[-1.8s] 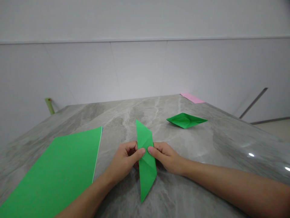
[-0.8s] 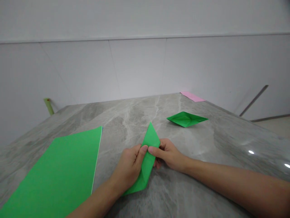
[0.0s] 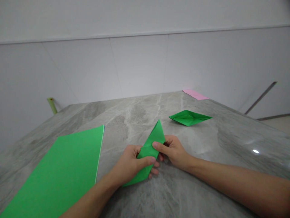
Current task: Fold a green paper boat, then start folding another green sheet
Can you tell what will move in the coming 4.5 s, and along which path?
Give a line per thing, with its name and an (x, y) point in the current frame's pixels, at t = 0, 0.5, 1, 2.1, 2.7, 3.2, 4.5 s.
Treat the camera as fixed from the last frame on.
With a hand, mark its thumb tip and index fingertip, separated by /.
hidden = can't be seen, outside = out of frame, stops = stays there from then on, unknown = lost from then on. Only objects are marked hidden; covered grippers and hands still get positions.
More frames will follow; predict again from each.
green paper boat: (149, 151) (152, 150) (147, 141) (141, 132) (148, 136) (155, 133) (151, 134)
left hand: (158, 160)/(159, 160) (158, 166)/(157, 170) (151, 143)/(153, 154) (139, 141)/(149, 148) (152, 152)/(152, 159) (151, 142)/(153, 156) (144, 140)/(145, 148)
right hand: (152, 143)/(156, 155) (154, 139)/(161, 147) (152, 137)/(156, 144) (148, 149)/(148, 145) (149, 147)/(149, 145) (152, 141)/(155, 147) (159, 130)/(160, 139)

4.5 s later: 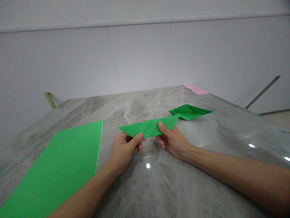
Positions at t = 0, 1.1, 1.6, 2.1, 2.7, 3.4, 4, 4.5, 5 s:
green paper boat: (150, 128) (157, 138) (156, 136) (147, 125) (140, 122) (142, 122) (140, 124) (140, 131) (141, 135)
left hand: (144, 134)/(144, 141) (157, 154)/(153, 159) (153, 156)/(145, 163) (148, 138)/(147, 145) (147, 136)/(148, 142) (148, 139)/(151, 144) (147, 139)/(151, 145) (131, 128)/(142, 135) (142, 134)/(136, 124)
right hand: (159, 123)/(159, 132) (158, 122)/(162, 134) (159, 122)/(163, 136) (155, 128)/(153, 131) (149, 138)/(149, 130) (149, 140)/(151, 129) (147, 141)/(149, 134) (146, 143)/(149, 136) (146, 145)/(146, 130)

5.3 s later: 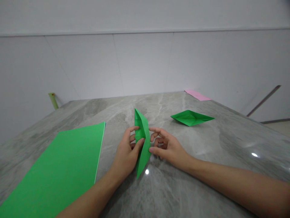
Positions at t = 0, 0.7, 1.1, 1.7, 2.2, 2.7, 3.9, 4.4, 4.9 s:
green paper boat: (144, 139) (143, 140) (144, 143) (143, 152) (142, 153) (138, 150) (139, 143) (138, 143) (140, 140)
left hand: (145, 137)/(140, 129) (146, 139)/(142, 130) (147, 139)/(141, 134) (148, 141)/(146, 148) (146, 143)/(148, 143) (141, 140)/(141, 139) (148, 136)/(148, 134) (143, 132)/(145, 134) (148, 137)/(147, 139)
right hand: (149, 150)/(148, 130) (149, 149)/(149, 133) (149, 148)/(150, 134) (150, 144)/(148, 137) (149, 147)/(149, 149) (148, 155)/(143, 154) (146, 161)/(149, 157) (147, 158)/(157, 164) (153, 144)/(162, 156)

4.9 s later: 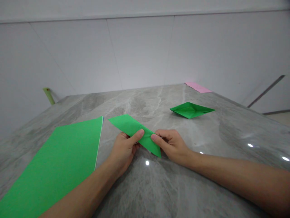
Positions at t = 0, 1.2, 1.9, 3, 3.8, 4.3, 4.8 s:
green paper boat: (138, 133) (146, 147) (148, 154) (147, 161) (145, 166) (143, 171) (142, 176)
left hand: (146, 130)/(145, 132) (143, 131)/(140, 144) (149, 135)/(145, 147) (156, 141)/(154, 155) (150, 137)/(146, 153) (150, 137)/(148, 153) (155, 142)/(160, 158)
right hand: (151, 136)/(160, 149) (147, 162)/(162, 174) (148, 157)/(163, 165) (152, 152)/(161, 163) (151, 149)/(162, 163) (152, 144)/(164, 160) (153, 140)/(163, 156)

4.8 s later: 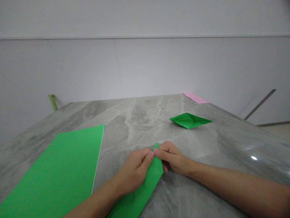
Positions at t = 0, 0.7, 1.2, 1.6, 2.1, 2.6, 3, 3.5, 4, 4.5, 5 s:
green paper boat: (143, 188) (142, 179) (143, 173) (146, 161) (150, 147) (151, 147) (145, 130) (136, 143) (132, 141) (144, 147) (148, 158)
left hand: (156, 152)/(161, 169) (158, 156)/(149, 167) (156, 152)/(153, 165) (157, 152)/(155, 157) (161, 165)/(158, 164) (160, 167)/(157, 169) (132, 130)/(127, 137) (150, 144)/(152, 157) (146, 143)/(145, 157) (141, 138)/(138, 150) (147, 141)/(147, 154)
right hand: (154, 150)/(163, 167) (156, 142)/(162, 158) (153, 145)/(158, 159) (153, 143)/(158, 154) (156, 138)/(162, 152) (156, 139)/(168, 149) (160, 131)/(170, 142) (153, 146)/(163, 155) (160, 134)/(170, 146) (146, 160)/(155, 162) (149, 154)/(161, 158)

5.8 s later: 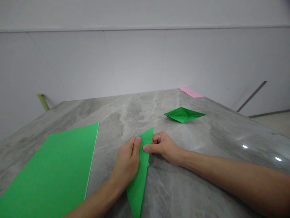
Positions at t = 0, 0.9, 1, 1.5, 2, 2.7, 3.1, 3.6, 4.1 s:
green paper boat: (141, 168) (135, 176) (134, 176) (142, 166) (143, 149) (145, 152) (144, 162) (144, 164) (144, 156)
left hand: (141, 138)/(140, 152) (145, 140)/(142, 154) (144, 140)/(139, 153) (142, 139)/(144, 140) (150, 147)/(144, 130) (144, 145)/(144, 153) (142, 140)/(143, 145) (141, 146)/(142, 145) (143, 145)/(145, 143)
right hand: (142, 149)/(155, 151) (150, 138)/(161, 152) (151, 134)/(161, 149) (145, 141)/(155, 153) (145, 139)/(153, 147) (145, 144)/(153, 150) (145, 151)/(149, 157) (144, 146)/(152, 152) (145, 146)/(148, 148)

